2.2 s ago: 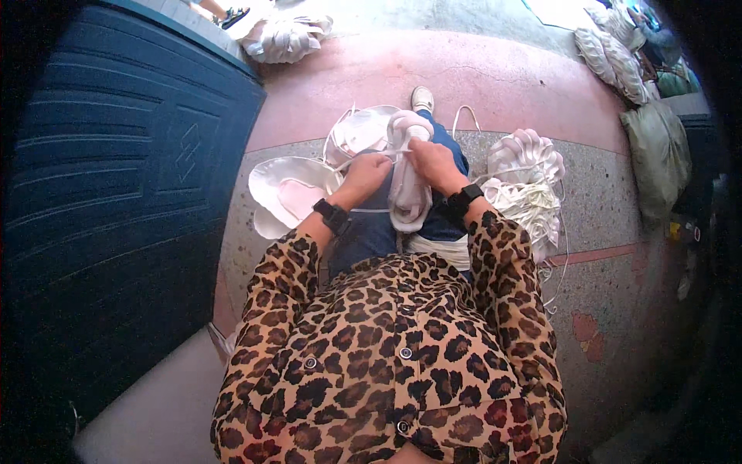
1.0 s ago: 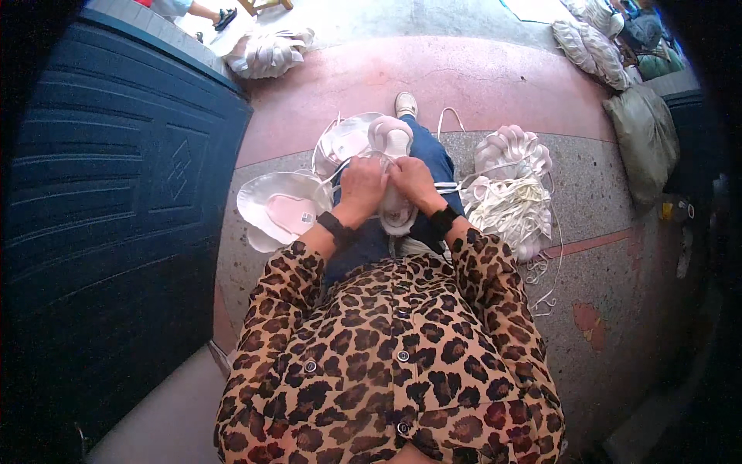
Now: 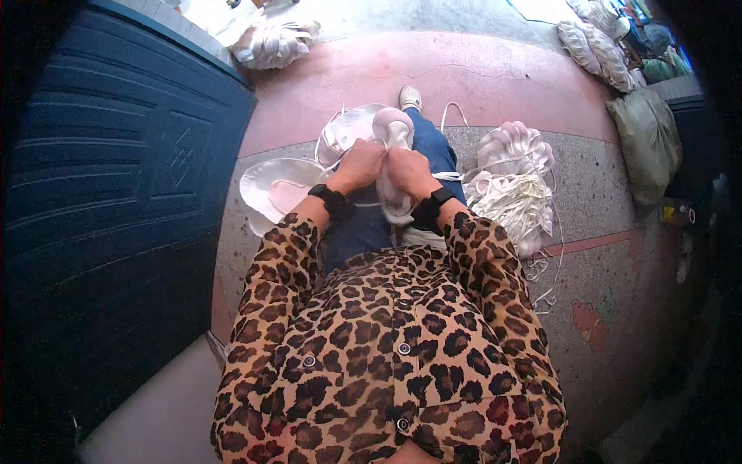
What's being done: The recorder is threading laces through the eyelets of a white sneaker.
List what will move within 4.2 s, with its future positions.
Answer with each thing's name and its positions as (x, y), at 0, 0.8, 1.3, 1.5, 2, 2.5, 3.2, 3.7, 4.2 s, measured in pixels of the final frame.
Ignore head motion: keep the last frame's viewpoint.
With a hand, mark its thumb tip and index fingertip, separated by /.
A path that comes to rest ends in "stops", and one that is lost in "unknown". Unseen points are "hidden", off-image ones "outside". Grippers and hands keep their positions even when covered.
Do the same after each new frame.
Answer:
white and pink sneaker: (394, 166) (410, 166) (410, 166) (410, 166) (401, 171) (404, 173) (401, 171) stops
white shoelace: (386, 151) (430, 179) (402, 150) (404, 154) (435, 172) (467, 163) (506, 167) (484, 163) (518, 165)
left hand: (382, 160)/(382, 158) (439, 211)/(446, 206) (399, 160)/(402, 168) (402, 158)/(403, 169) (396, 148)/(388, 142) (400, 154)/(400, 147) (403, 147)/(403, 142) (375, 141)/(378, 134) (389, 143)/(391, 138)
right hand: (390, 163)/(395, 167) (444, 161)/(433, 167) (407, 153)/(394, 148) (409, 155)/(397, 152) (456, 161)/(442, 160) (534, 151)/(515, 138) unknown

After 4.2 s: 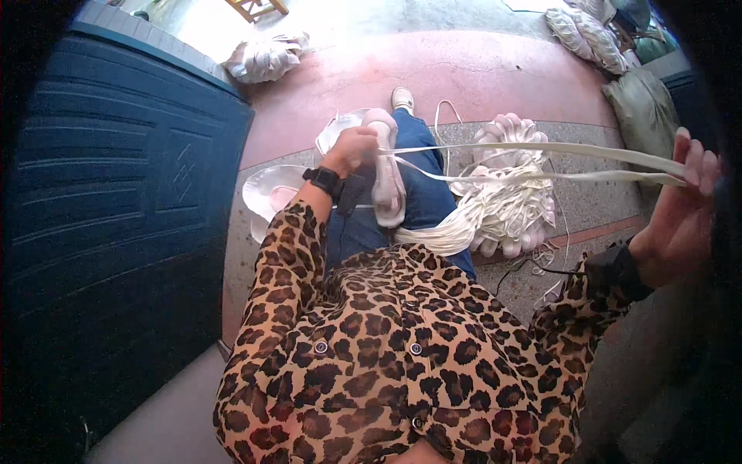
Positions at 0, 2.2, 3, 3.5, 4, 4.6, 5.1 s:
white shoelace: (487, 146) (523, 128) (399, 170) (394, 163) stops
left hand: (376, 142)/(378, 138) (393, 139)/(385, 130) (167, 169)/(170, 177) (379, 171)/(380, 175) (371, 174)/(370, 174) (378, 170)/(376, 174) (391, 183)/(380, 176)

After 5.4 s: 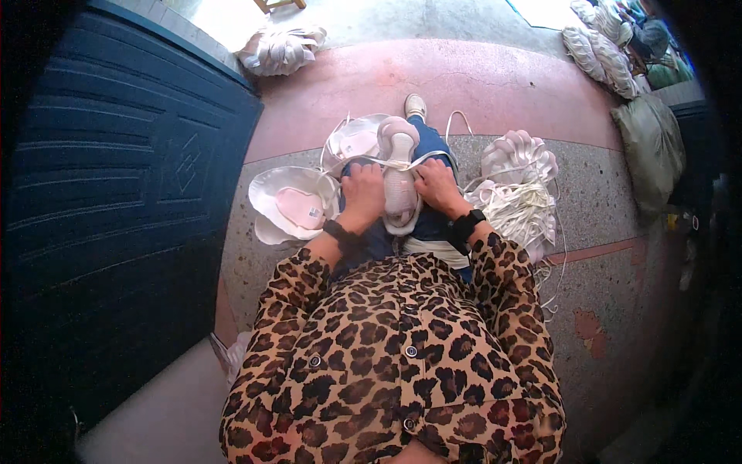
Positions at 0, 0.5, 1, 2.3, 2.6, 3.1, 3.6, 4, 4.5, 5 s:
white shoelace: (399, 166) (400, 167) (424, 156) (392, 157) (392, 162) (401, 162) (426, 157) (497, 176) (502, 184) (406, 169)
left hand: (380, 180)/(377, 176) (387, 175)/(388, 171) (417, 149)/(418, 139) (390, 177)/(381, 169) (384, 174)/(385, 174) (382, 159)/(382, 155) (367, 136)/(366, 136) (398, 145)/(396, 143) (439, 182)/(446, 176) (204, 133)/(202, 143)
right hand: (419, 179)/(419, 176) (418, 179)/(417, 175) (413, 181)/(414, 173) (407, 160)/(406, 157) (393, 178)/(396, 178) (414, 211)/(419, 215) (555, 150)/(554, 171) unknown

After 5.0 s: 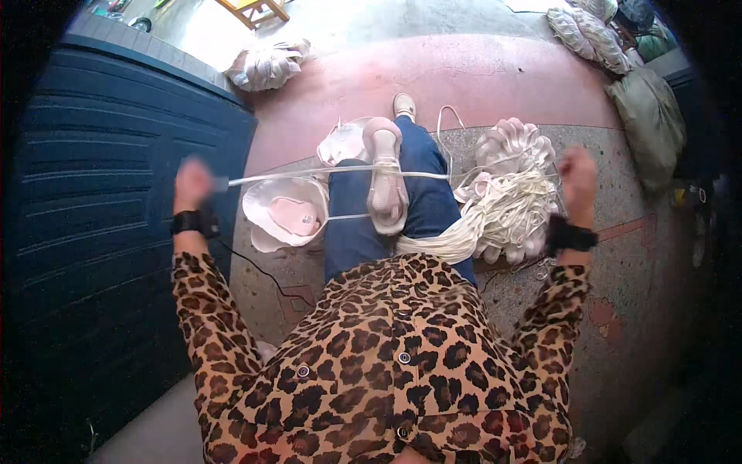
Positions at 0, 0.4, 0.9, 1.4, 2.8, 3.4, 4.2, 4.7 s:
white shoelace: (386, 168) (389, 170) (387, 168) (390, 168) (407, 142) (430, 175) (391, 168) (399, 166)
left hand: (200, 154)/(199, 164) (365, 176)/(367, 184) (368, 180)/(369, 181) (379, 179)/(371, 179) (399, 137)/(400, 130) (386, 148)/(389, 139) (365, 169)/(365, 166) (365, 173)/(368, 175)
right hand: (574, 152)/(569, 160) (413, 186)/(417, 190) (407, 182)/(408, 181) (407, 184)/(416, 184) (398, 185)/(399, 182) (692, 174)/(674, 150) (383, 186)/(384, 183) (569, 123)/(559, 129)

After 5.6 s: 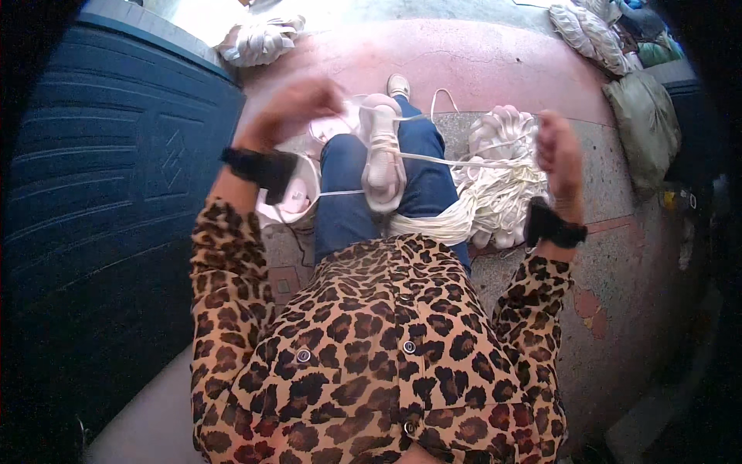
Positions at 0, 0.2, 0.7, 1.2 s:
left hand: (326, 93)/(335, 104) (194, 59)/(204, 61) (381, 149)/(377, 158) (384, 155)/(381, 159)
right hand: (551, 119)/(536, 122) (442, 154)/(435, 159) (409, 161)/(415, 164) (412, 145)/(413, 146)

